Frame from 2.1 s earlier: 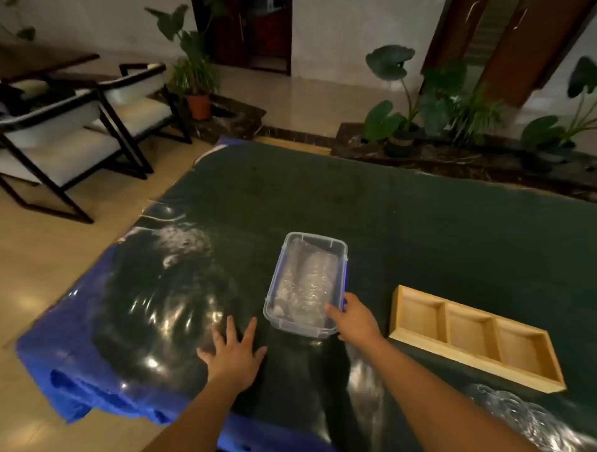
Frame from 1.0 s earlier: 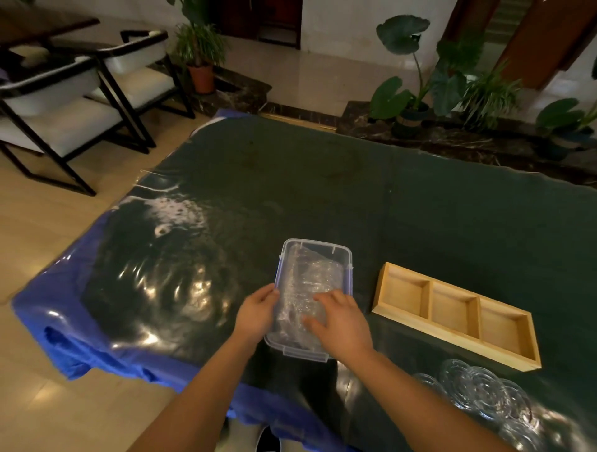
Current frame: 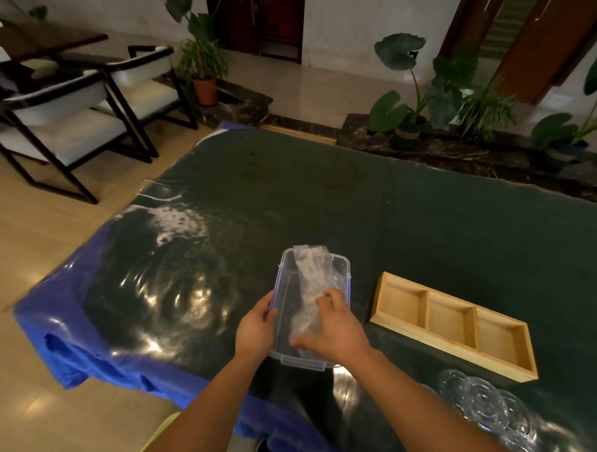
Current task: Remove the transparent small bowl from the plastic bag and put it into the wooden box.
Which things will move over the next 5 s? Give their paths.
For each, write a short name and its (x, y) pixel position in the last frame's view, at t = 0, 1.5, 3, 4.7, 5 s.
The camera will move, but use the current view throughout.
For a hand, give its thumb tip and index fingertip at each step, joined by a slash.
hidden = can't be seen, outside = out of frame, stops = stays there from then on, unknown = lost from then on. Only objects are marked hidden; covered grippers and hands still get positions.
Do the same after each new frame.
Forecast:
clear plastic bag: (315, 294) (324, 297) (340, 286) (413, 271) (435, 301)
stack of small transparent bowls: hidden hidden hidden (341, 262) (346, 277)
left hand: (273, 309)/(277, 290) (326, 259)/(315, 274) (295, 226)/(300, 221) (320, 283)/(328, 279) (333, 295)/(343, 292)
right hand: (293, 338)/(316, 301) (345, 279)/(341, 286) (388, 288)/(388, 290) (390, 289)/(373, 259) (375, 279)/(360, 270)

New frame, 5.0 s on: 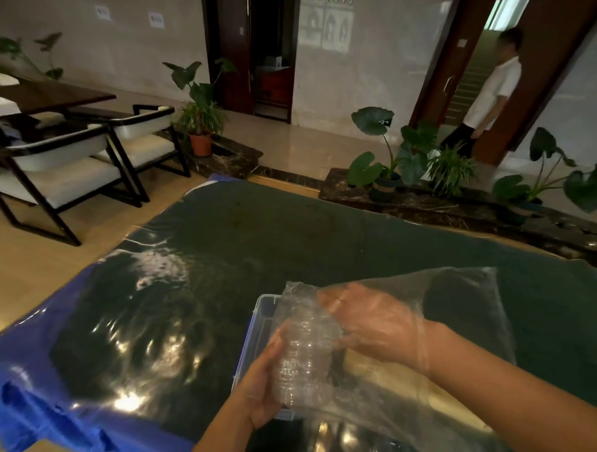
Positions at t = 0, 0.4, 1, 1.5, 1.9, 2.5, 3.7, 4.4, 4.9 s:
clear plastic bag: (392, 345) (394, 362) (395, 365) (334, 321) (312, 293) (304, 283) (314, 287) (361, 319) (408, 369)
stack of small transparent bowls: (311, 322) (310, 329) (320, 326) (392, 299) (458, 291) (387, 338) (372, 347) hidden hidden
stack of small transparent bowls: hidden hidden hidden hidden hidden hidden hidden (300, 337) (315, 355)
left hand: (296, 338)/(310, 337) (303, 345)/(308, 336) (310, 345)/(314, 332) (272, 339)/(287, 336) (252, 329)/(273, 329) (254, 322)/(268, 319) (259, 323)/(278, 321) (288, 326)/(301, 321) (314, 335)/(320, 329)
right hand: (330, 322)/(319, 314) (329, 327)/(321, 307) (334, 326)/(329, 314) (380, 315)/(383, 287) (454, 290)/(461, 276) (384, 334)/(395, 326) (376, 340)/(384, 332) (373, 313)/(362, 302) (326, 362)/(309, 330)

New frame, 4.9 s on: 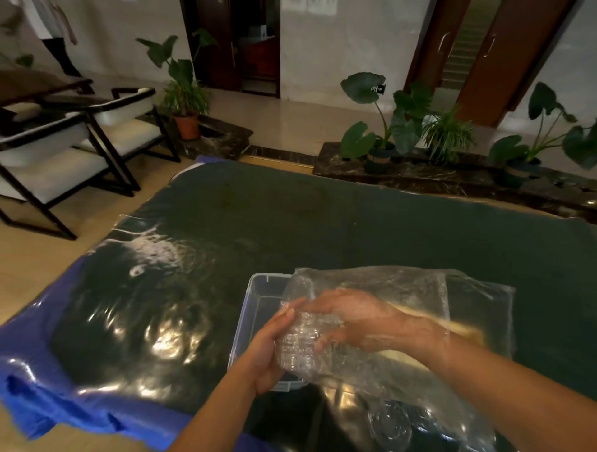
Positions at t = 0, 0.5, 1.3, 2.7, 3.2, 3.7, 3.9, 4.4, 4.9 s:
clear plastic bag: (396, 336) (405, 341) (376, 343) (332, 268) (349, 268) (351, 271) (350, 273) (362, 278) (412, 326)
stack of small transparent bowls: (303, 328) (314, 324) (330, 310) (414, 322) (408, 328) (410, 328) (410, 329) stops
stack of small transparent bowls: hidden hidden (296, 358) (301, 318) (316, 316) (320, 318) (317, 320) (325, 321) (340, 335)
left hand: (301, 310)/(310, 303) (303, 313)/(319, 317) (288, 316)/(300, 315) (273, 294)/(286, 296) (290, 292)/(296, 296) (297, 296)/(299, 299) (293, 297)/(298, 301) (306, 297)/(306, 300) (328, 300)/(338, 302)
right hand: (313, 334)/(295, 305) (316, 331)/(306, 291) (328, 318)/(331, 296) (417, 317)/(431, 311) (421, 322)/(424, 319) (400, 328)/(415, 310) (398, 336)/(417, 319) (443, 311)/(447, 303) (389, 325)/(379, 305)

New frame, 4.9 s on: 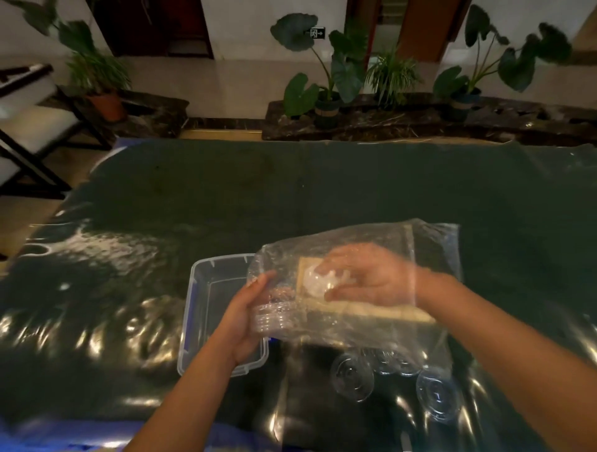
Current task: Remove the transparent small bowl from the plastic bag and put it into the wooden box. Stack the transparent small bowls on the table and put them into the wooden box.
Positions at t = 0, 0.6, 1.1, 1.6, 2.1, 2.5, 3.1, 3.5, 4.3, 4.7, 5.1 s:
clear plastic bag: (354, 284) (368, 304) (305, 281) (287, 264) (297, 264) (294, 262) (297, 263) (296, 243) (183, 279) (126, 294) (125, 299)
stack of small transparent bowls: (273, 315) (280, 317) (379, 250) (422, 263) (408, 280) (407, 288) stops
left hand: (265, 277)/(280, 275) (267, 282)/(285, 285) (234, 294)/(254, 297) (230, 290)/(247, 291) (253, 289)/(266, 287) (245, 287)/(267, 293) (243, 284)/(262, 290) (237, 280)/(252, 281) (84, 357)/(102, 346) (70, 369)/(49, 370) (88, 343)/(80, 356)
right hand: (325, 292)/(314, 272) (282, 311)/(281, 310) (384, 257)/(387, 242) (429, 265)/(433, 262) (411, 278)/(420, 275) (414, 284)/(419, 286) (416, 289)/(425, 280) (323, 315)/(326, 289) (205, 276)/(193, 273) (166, 283)/(175, 273) (217, 291)/(217, 285)

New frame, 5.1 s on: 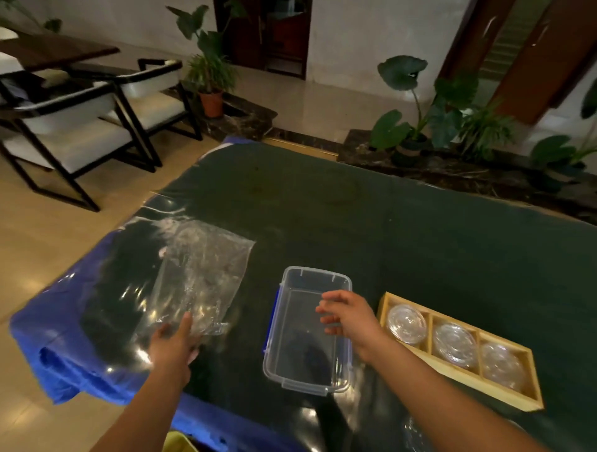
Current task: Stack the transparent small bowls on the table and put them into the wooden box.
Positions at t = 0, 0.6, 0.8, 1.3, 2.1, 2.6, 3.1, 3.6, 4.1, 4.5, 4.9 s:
small transparent bowl: (422, 434) (422, 434) (422, 434) (422, 434) (422, 434) (418, 441) (407, 420) (409, 427) (413, 438) (408, 435) (411, 433)
small transparent bowl: (480, 431) (480, 431) (480, 431) (480, 431) (480, 431) (480, 431) (480, 431) (474, 428) (455, 439) (468, 434) (515, 446)
small transparent bowl: outside outside outside outside outside outside outside (477, 429) (456, 439) (470, 434) (517, 446)
left hand: (190, 313)/(176, 321) (259, 305)/(242, 281) (291, 310)/(274, 278) (394, 354)/(383, 315) outside/(428, 405) outside/(422, 423) (419, 429)/(415, 410) (419, 430)/(417, 413) (427, 443)/(421, 426) (420, 439)/(416, 423) (421, 440)/(419, 424)
right hand: (321, 304)/(321, 298) (343, 306)/(343, 298) (362, 313)/(361, 301) (467, 361)/(466, 344) outside outside outside (489, 433)/(500, 414) outside/(483, 428) (487, 444)/(495, 446) (537, 451)/outside

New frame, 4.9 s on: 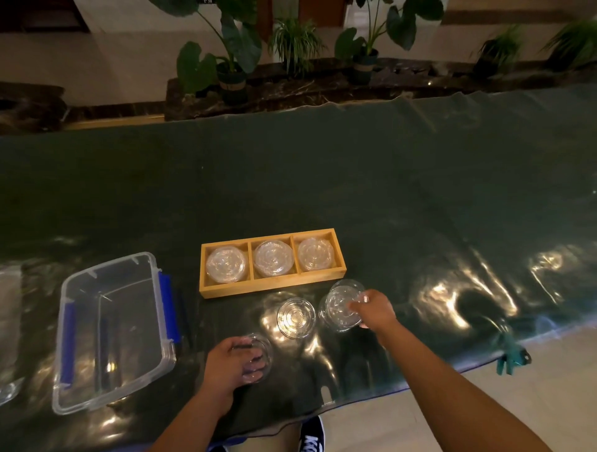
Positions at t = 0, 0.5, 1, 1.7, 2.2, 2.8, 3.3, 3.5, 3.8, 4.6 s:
small transparent bowl: (253, 357) (254, 357) (254, 356) (241, 357) (259, 330) (261, 310) (254, 308) (250, 309) (247, 303) (249, 311)
small transparent bowl: (296, 318) (296, 318) (296, 318) (290, 318) (279, 310) (264, 307) (254, 307) (250, 309) (247, 302) (262, 313)
small transparent bowl: (340, 308) (335, 310) (343, 310) (294, 318) (283, 308) (269, 303) (259, 305) (257, 306) (255, 300) (270, 311)
small transparent bowl: (347, 298) (338, 307) (343, 309) (288, 317) (269, 310) (248, 309) (239, 311) (231, 313) (227, 308) (244, 317)
small transparent bowl: (340, 308) (335, 310) (343, 309) (292, 317) (279, 307) (263, 304) (253, 306) (250, 308) (247, 301) (263, 313)
left hand: (257, 359)/(254, 346) (259, 357)/(254, 342) (260, 356)/(254, 342) (248, 355)/(242, 343) (240, 322)/(249, 319) (231, 302)/(246, 299) (228, 303)/(236, 296) (231, 301)/(239, 292) (226, 298)/(235, 287) (230, 297)/(240, 290)
right hand: (348, 305)/(355, 302) (336, 312)/(351, 293) (343, 312)/(353, 298) (295, 321)/(303, 298) (280, 316)/(286, 297) (274, 316)/(273, 300) (282, 289)/(286, 282) (270, 297)/(251, 292) (271, 325)/(246, 303) (259, 327)/(270, 294)

